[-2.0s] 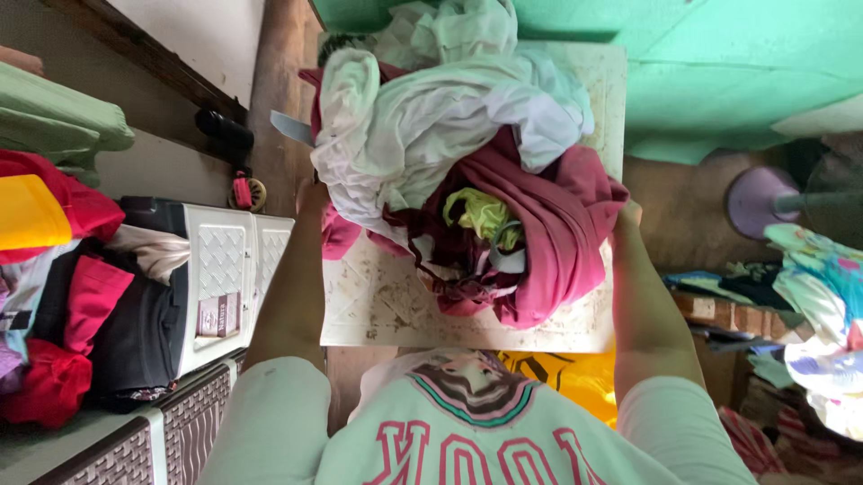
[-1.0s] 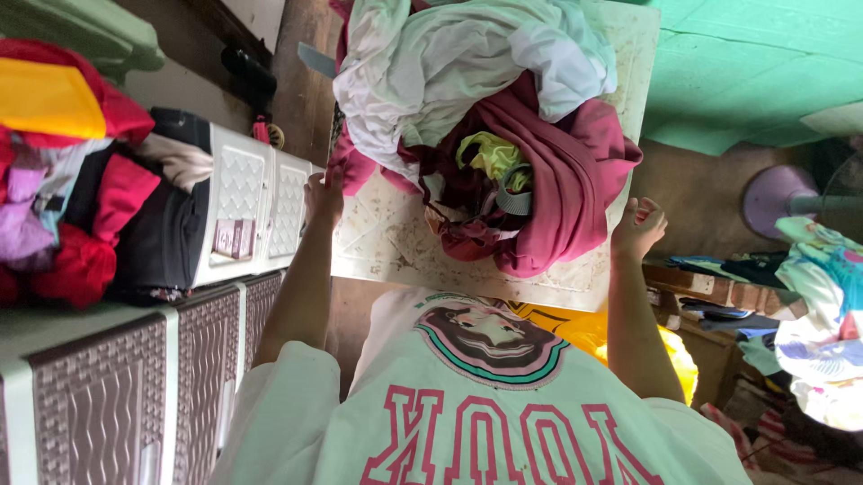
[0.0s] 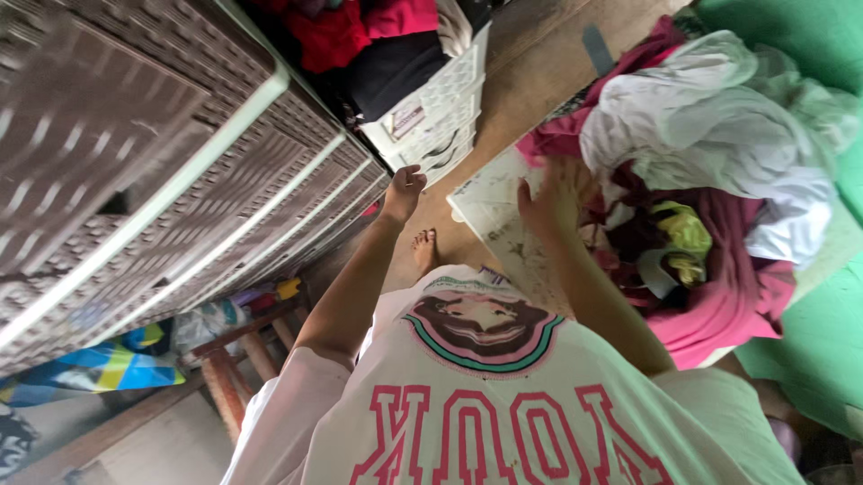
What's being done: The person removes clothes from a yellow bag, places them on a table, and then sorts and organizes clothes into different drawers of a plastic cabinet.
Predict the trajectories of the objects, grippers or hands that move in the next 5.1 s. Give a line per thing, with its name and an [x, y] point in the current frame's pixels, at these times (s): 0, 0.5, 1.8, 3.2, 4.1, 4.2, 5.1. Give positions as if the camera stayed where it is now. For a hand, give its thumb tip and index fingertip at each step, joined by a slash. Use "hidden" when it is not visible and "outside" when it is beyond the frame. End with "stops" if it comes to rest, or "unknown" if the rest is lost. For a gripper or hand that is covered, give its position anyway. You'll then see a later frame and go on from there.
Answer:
white plastic table: [647, 202] [647, 202] [647, 202] [647, 202] [647, 202] [647, 202] [588, 225]
white plastic drawer: [434, 141] [434, 141] [446, 166] [424, 161] [423, 148] [424, 142] [406, 126]
left hand: [425, 177]/[417, 167] [399, 165]/[364, 148] [406, 194]/[411, 182] [405, 206]/[406, 197] [417, 191]/[420, 201] [417, 190]/[422, 198] [424, 183]/[427, 185]
right hand: [522, 183]/[544, 158] [466, 88]/[469, 85] [444, 178]/[447, 173] [446, 163]/[448, 163] [443, 151]/[448, 152] [441, 162]/[446, 162] [446, 214]/[444, 196]

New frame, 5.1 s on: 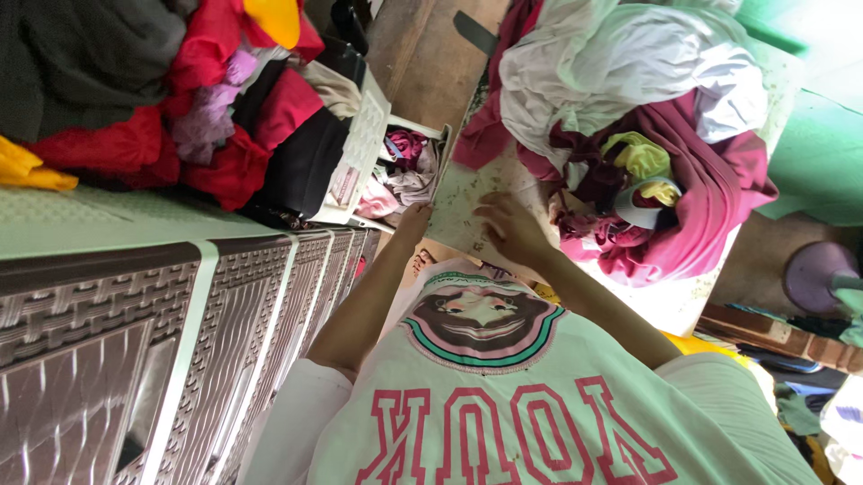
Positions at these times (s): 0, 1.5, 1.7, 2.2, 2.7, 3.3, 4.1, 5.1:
white plastic table: [607, 168] [717, 77] [720, 67] [692, 77] [674, 100] [643, 114] [559, 143] [559, 143]
white plastic drawer: [401, 175] [401, 175] [401, 175] [401, 175] [401, 175] [401, 175] [375, 142] [374, 149]
left hand: [432, 205]/[435, 205] [465, 127]/[448, 142] [465, 127]/[449, 143] [480, 125]/[459, 139] [477, 129]/[456, 143] [461, 149]/[447, 150] [403, 190]/[396, 185] [410, 224]/[410, 217]
right hand: [486, 230]/[477, 214] [730, 141]/[717, 157] [739, 140]/[719, 155] [747, 142]/[731, 153] [747, 151]/[733, 159] [778, 118]/[785, 110] [424, 181]/[415, 171] [439, 183]/[433, 176]

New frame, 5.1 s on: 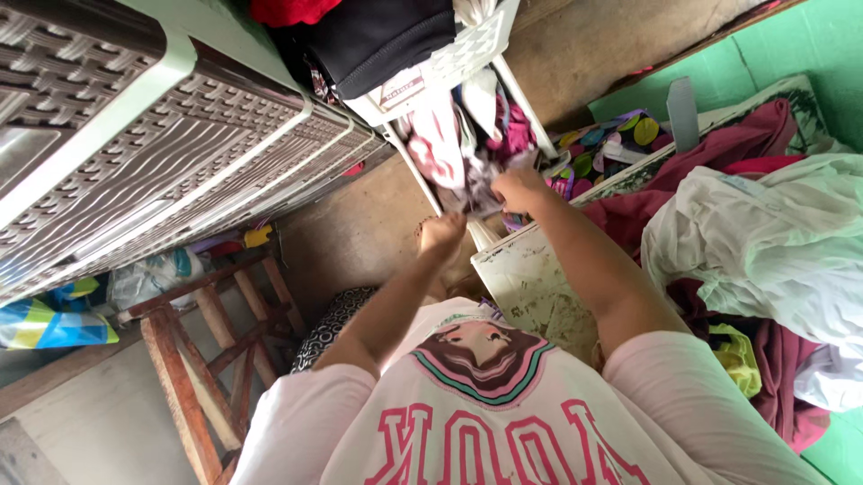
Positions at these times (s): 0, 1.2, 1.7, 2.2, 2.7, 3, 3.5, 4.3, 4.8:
white plastic drawer: [468, 148] [489, 178] stops
light pink garment: [434, 148] [447, 186] [453, 210] [456, 216] [464, 222] [463, 221] [467, 232] [461, 237] [465, 239]
beige garment: [485, 182] [485, 182] [485, 182] [485, 182] [485, 182] [534, 194] [509, 191] [494, 184] [454, 160]
magenta garment with blue trim: [512, 131] [512, 131] [502, 151] [476, 163] [455, 161] [476, 162] [465, 160] [500, 135] [500, 135]
left hand: [451, 230]/[456, 224] [460, 214]/[441, 164] [456, 226]/[449, 205] [450, 223]/[455, 197] [458, 238]/[458, 178] [458, 233]/[464, 181] [473, 258]/[474, 182] [461, 249]/[484, 220] [463, 250]/[468, 202]
right hand: [505, 211]/[504, 200] [472, 206]/[479, 195] [485, 166]/[501, 135] [464, 187]/[464, 175] [458, 165]/[449, 169] [495, 171]/[517, 161] [466, 176]/[466, 171] [494, 178]/[498, 184] [443, 177]/[457, 172]

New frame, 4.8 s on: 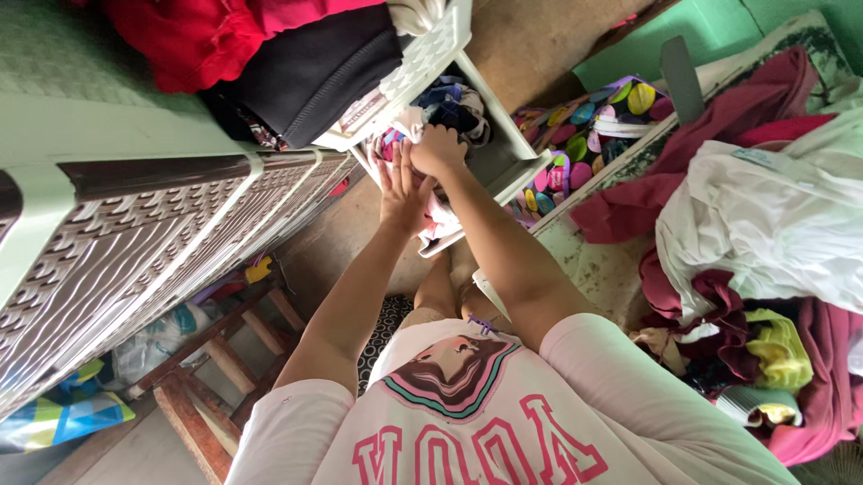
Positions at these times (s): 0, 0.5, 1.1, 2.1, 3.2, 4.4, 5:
white plastic drawer: [461, 155] [461, 155] [461, 155] [461, 155] [433, 171] [418, 175] [390, 207]
light pink garment: [437, 213] [433, 219] [431, 219] [436, 213] [364, 332] stops
beige garment: [415, 128] [413, 138] [429, 140] [471, 164] [470, 193] stops
left hand: [437, 225]/[438, 172] [430, 204]/[423, 161] [426, 211]/[422, 165] [430, 199]/[438, 180] [416, 221]/[408, 213] [411, 224]/[410, 218] [407, 255]/[407, 256]
right hand: [409, 146]/[425, 137] [399, 163]/[412, 151] [413, 176]/[422, 146] [477, 153]/[487, 143] [524, 157]/[521, 146] [523, 165]/[526, 155] [497, 174]/[491, 165]

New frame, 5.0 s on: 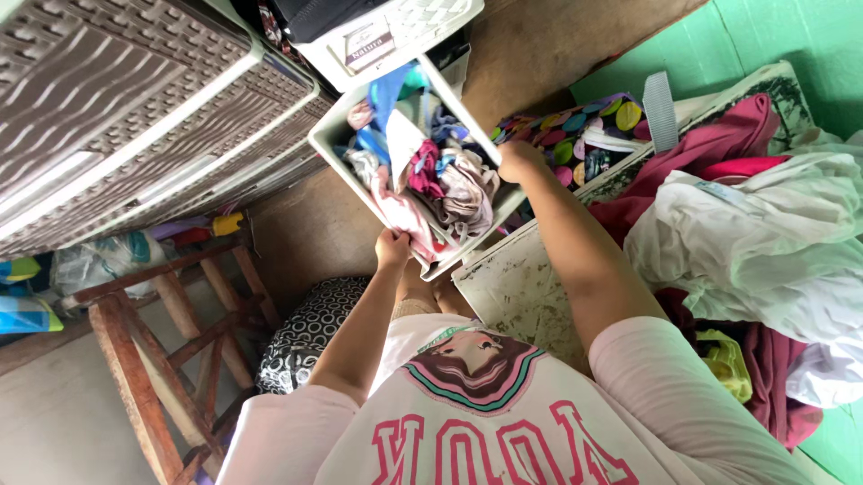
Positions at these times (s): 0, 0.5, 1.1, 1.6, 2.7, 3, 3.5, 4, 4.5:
white plastic drawer: [415, 164] [367, 218] [346, 245] [451, 297] [747, 317] [755, 331] [746, 332] [737, 335] [705, 327]
light pink garment: [403, 216] [403, 216] [403, 216] [403, 216] [585, 267] [609, 275] [617, 284] [475, 235] [475, 235]
left hand: [407, 235]/[406, 236] [371, 286]/[370, 291] [313, 324]/[314, 323] [382, 378]/[378, 376] [651, 365]/[629, 358] [669, 388]/[644, 381] [671, 379]/[659, 389] [662, 321]/[649, 332] [610, 340]/[611, 341]
right hand: [506, 167]/[502, 159] [464, 207]/[458, 200] [434, 264]/[446, 259] [527, 321]/[553, 321] [703, 416]/[759, 382] [727, 383]/[732, 353] [765, 395]/[775, 368] [776, 421]/[844, 442] [755, 433]/[760, 399]

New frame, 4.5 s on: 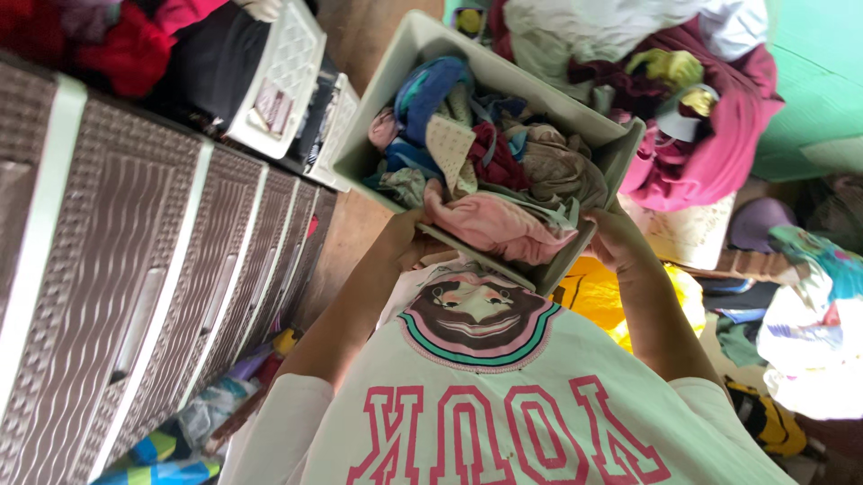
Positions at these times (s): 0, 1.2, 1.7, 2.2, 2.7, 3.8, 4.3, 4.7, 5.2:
white plastic drawer: [485, 159] [309, 257] [329, 195] [346, 186] [353, 186] [362, 184] [342, 168] [348, 168] [352, 149]
left hand: [429, 215]/[446, 219] [325, 322]/[342, 313] [330, 246]/[336, 234] [322, 223]/[330, 222] [330, 206]/[331, 212] [337, 209]/[337, 207] [313, 181]/[303, 195] [305, 191]/[308, 199] [346, 181]/[360, 191]
right hand: [582, 211]/[579, 185] [398, 212]/[388, 194] [403, 138]/[404, 139] [386, 149]/[391, 144] [401, 160]/[401, 154] [412, 157]/[416, 156] [395, 146]/[398, 147] [371, 125]/[377, 122] [395, 114]/[404, 110]

